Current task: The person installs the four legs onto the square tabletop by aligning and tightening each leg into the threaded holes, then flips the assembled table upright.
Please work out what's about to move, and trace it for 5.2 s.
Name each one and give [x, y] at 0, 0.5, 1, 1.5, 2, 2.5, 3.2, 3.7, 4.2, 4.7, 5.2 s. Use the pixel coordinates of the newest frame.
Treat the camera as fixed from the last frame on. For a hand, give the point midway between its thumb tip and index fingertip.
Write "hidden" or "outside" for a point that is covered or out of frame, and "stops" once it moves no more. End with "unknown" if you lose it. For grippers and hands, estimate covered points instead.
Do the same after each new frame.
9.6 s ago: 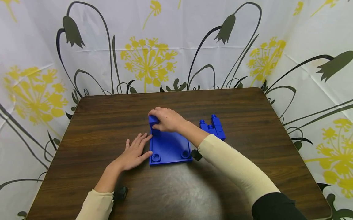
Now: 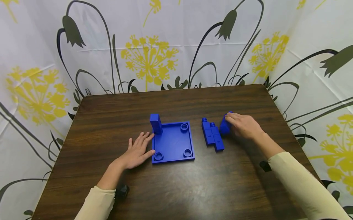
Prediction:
blue square table leg: [226, 124] [214, 111] [195, 111] [186, 117] [185, 120] [185, 118] [185, 120] stops
right hand: [221, 122] [209, 111] [188, 113] [180, 118] [179, 120] [177, 116] [176, 114] [175, 116] stops

